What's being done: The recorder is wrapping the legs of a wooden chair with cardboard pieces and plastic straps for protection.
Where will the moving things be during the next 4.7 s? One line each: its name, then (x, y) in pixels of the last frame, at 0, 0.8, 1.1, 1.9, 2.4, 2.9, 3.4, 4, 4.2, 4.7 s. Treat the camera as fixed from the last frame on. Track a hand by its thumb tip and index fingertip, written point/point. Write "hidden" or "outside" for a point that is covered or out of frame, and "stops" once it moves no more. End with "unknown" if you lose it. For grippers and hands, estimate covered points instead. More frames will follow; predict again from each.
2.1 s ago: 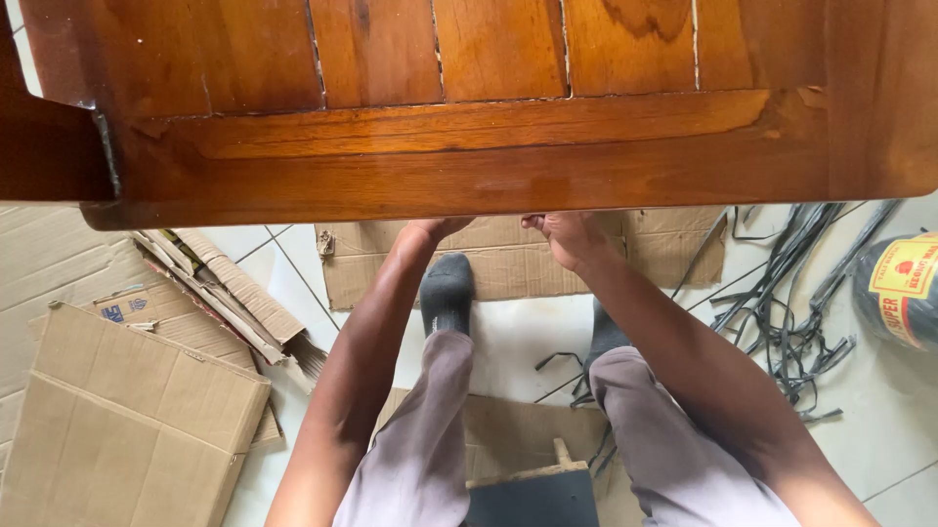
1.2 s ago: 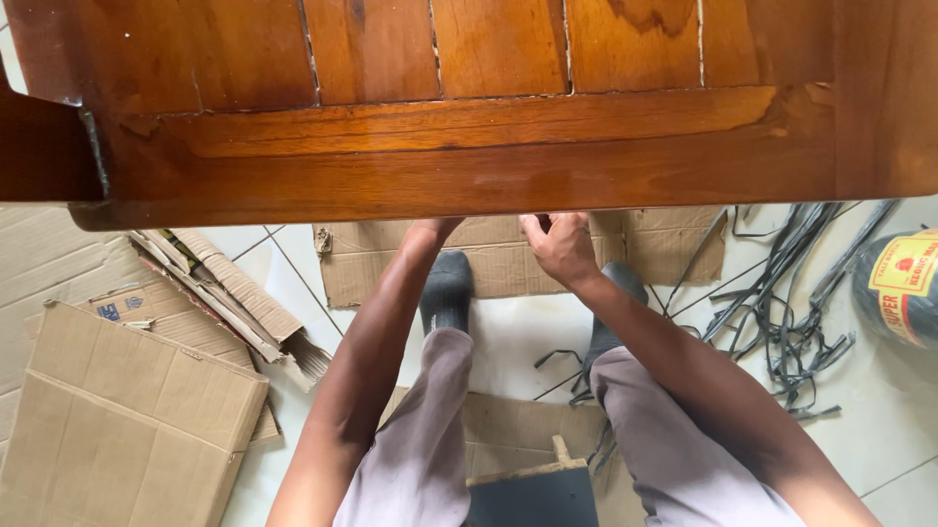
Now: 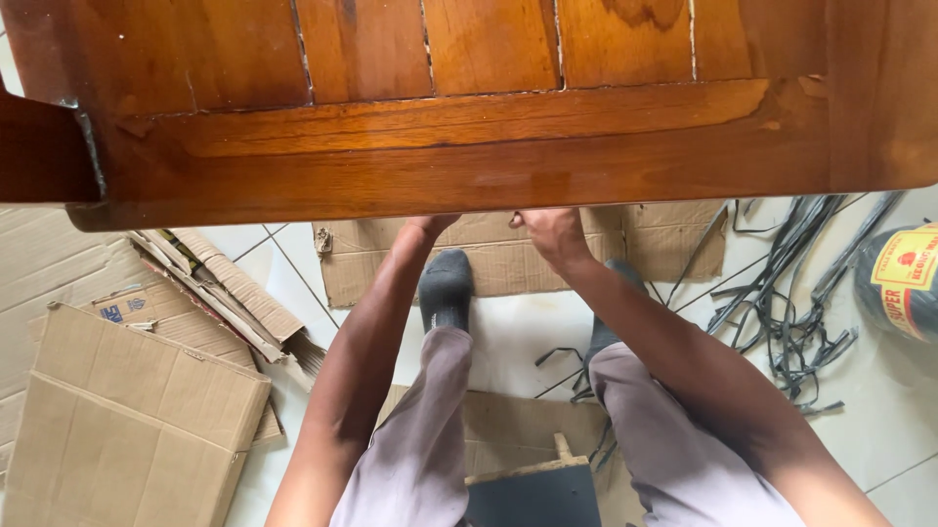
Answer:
gray plastic strap: hidden hidden hidden hidden hidden hidden hidden (510, 225) (517, 211) (534, 174)
left hand: (472, 182)/(465, 161) (486, 192)/(472, 162) (486, 187)/(477, 163) (486, 190)/(473, 165) (487, 192)/(473, 168) (486, 193)/(475, 169) (482, 190)/(474, 168) (477, 184)/(476, 178) (493, 180)/(482, 169) (519, 197)/(498, 152)
right hand: (515, 204)/(513, 197) (528, 204)/(528, 199) (525, 203)/(523, 192) (515, 202)/(518, 188) (509, 214)/(523, 191) (517, 209)/(514, 210) (512, 214)/(513, 221) (515, 231)/(518, 232) (521, 250)/(523, 246) (588, 275)/(583, 274)

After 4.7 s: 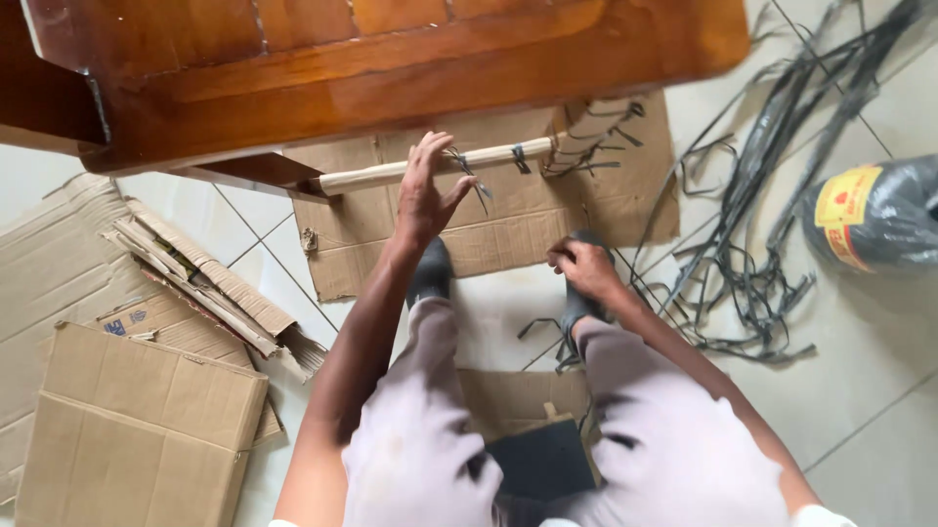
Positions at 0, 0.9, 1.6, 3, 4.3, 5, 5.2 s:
black plastic strap: hidden hidden hidden hidden (786, 329) (880, 338) (770, 320)
left hand: (473, 179)/(448, 139) (683, 293)/(687, 265) (584, 296)/(584, 269) (592, 301)/(602, 279) (593, 292)/(601, 269) (588, 289)/(596, 268) (575, 293)/(583, 274)
right hand: (555, 255)/(551, 255) (745, 336)/(758, 334) (809, 320)/(812, 310) (765, 303)/(769, 299) (736, 341)/(755, 329) (914, 328)/(914, 316) (789, 278)/(789, 265)

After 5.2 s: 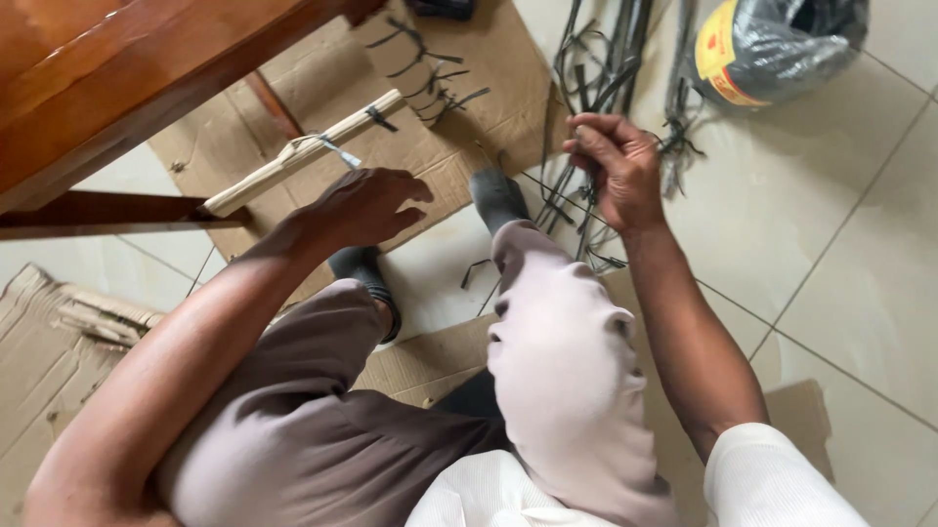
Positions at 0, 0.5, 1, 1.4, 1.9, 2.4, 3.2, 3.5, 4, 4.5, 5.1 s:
black plastic strap: (594, 176) (518, 184) (512, 188) (529, 185) (523, 165) (472, 118) (511, 157) (465, 155) (358, 172) (323, 206) (346, 199)
left hand: (419, 216)/(427, 199) (413, 237)/(420, 216) (398, 241)/(403, 220) (395, 241)/(398, 222) (390, 242)/(392, 223) (383, 212)/(382, 194) (371, 229)/(371, 215) (372, 213)/(373, 191) (340, 181)/(338, 181) (267, 182)/(243, 155) (302, 163)/(302, 160)
right hand: (588, 131)/(584, 120) (521, 182)/(526, 172) (536, 158)/(536, 158) (544, 178)/(545, 179) (530, 182)/(539, 180) (476, 93)/(474, 102) (523, 163)/(515, 154) (473, 148)/(474, 132) (358, 164)/(358, 161) (331, 203)/(351, 206) (345, 176)/(336, 172)

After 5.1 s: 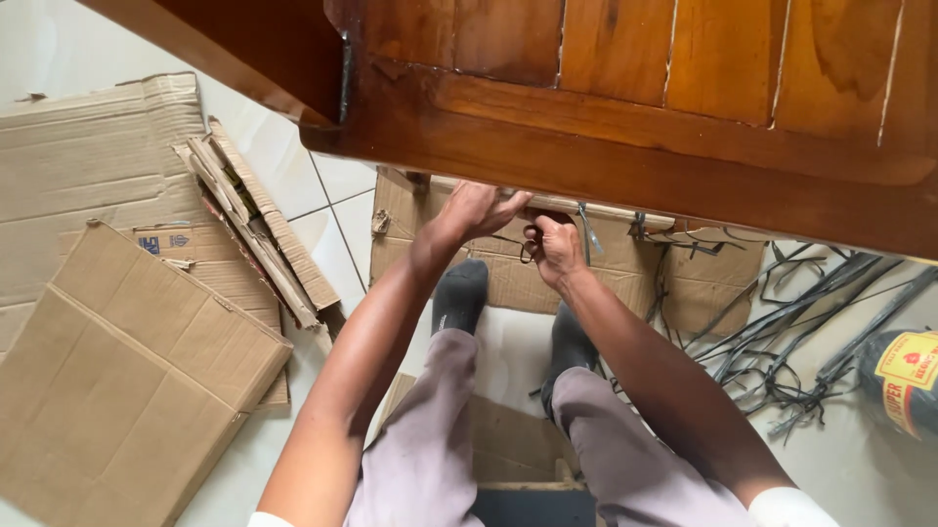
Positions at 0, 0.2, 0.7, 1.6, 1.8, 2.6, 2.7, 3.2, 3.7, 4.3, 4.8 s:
black plastic strap: (526, 246) (524, 244) (531, 204) (532, 205) (528, 205) (525, 208) (524, 208) (524, 212) (530, 221) (529, 216) (531, 206)
left hand: (527, 193)/(522, 183) (528, 175)/(521, 179) (515, 177)/(513, 176) (523, 186)/(519, 189) (521, 185)/(515, 188) (516, 188)/(515, 187) (514, 190)/(513, 188) (515, 191)/(513, 192) (529, 195)/(517, 190) stops
right hand: (534, 216)/(527, 204) (533, 217)/(528, 204) (542, 214)/(537, 220) (550, 209)/(534, 219) (539, 222)/(532, 212) (542, 218)/(532, 197) (538, 222)/(530, 197) (529, 215)/(522, 208) (528, 240)/(532, 242) (533, 228)/(540, 222) (541, 202)/(551, 197)

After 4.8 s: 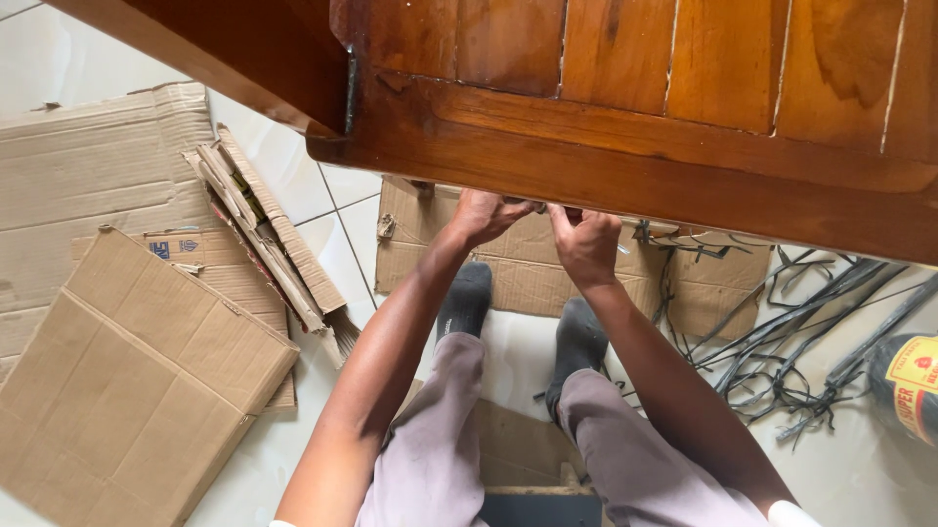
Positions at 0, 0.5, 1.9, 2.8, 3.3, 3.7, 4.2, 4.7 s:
left hand: (538, 202)/(533, 186) (535, 196)/(525, 185) (542, 205)/(533, 187) (527, 192)/(521, 187) (522, 191)/(518, 189) (536, 199)/(533, 196) stops
right hand: (549, 204)/(559, 198) (544, 202)/(546, 195) (549, 203)/(543, 205) (540, 214)/(541, 214) (541, 223)/(544, 228) (547, 207)/(541, 208) (538, 201)/(534, 196) (541, 199)/(538, 200)

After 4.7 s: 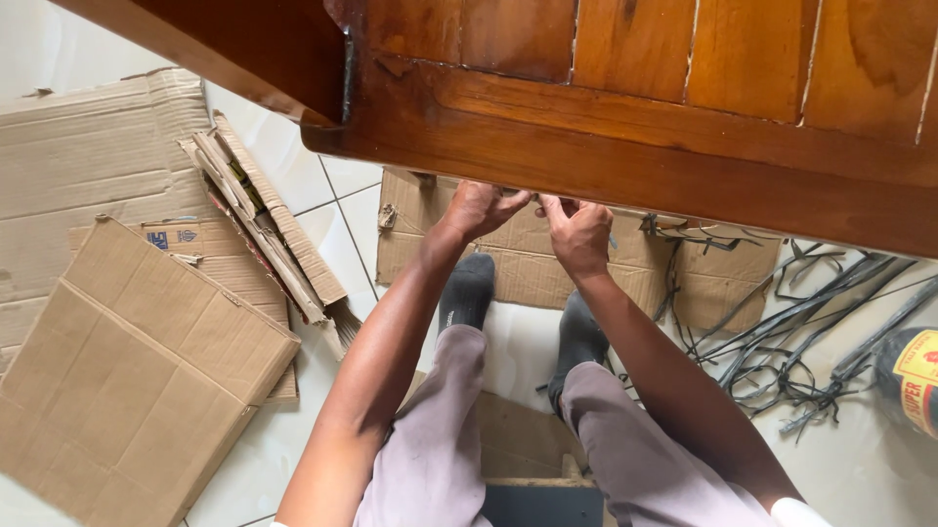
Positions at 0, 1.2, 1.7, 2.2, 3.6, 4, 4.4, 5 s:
black plastic strap: (535, 201) (531, 199) (530, 197) (530, 199) (537, 180) stops
left hand: (533, 189)/(528, 178) (532, 188)/(525, 170) (531, 191)/(526, 177) (526, 193)/(518, 175) (531, 304)/(534, 287) (514, 345)/(517, 326) (512, 365)/(517, 345) (452, 350)/(464, 332)
right hand: (544, 190)/(541, 191) (543, 194)/(541, 194) (541, 195)/(538, 189) (537, 203)/(539, 201) (598, 332)/(595, 324) (676, 339)/(692, 327) (680, 364)/(683, 346) (682, 356)/(678, 348)

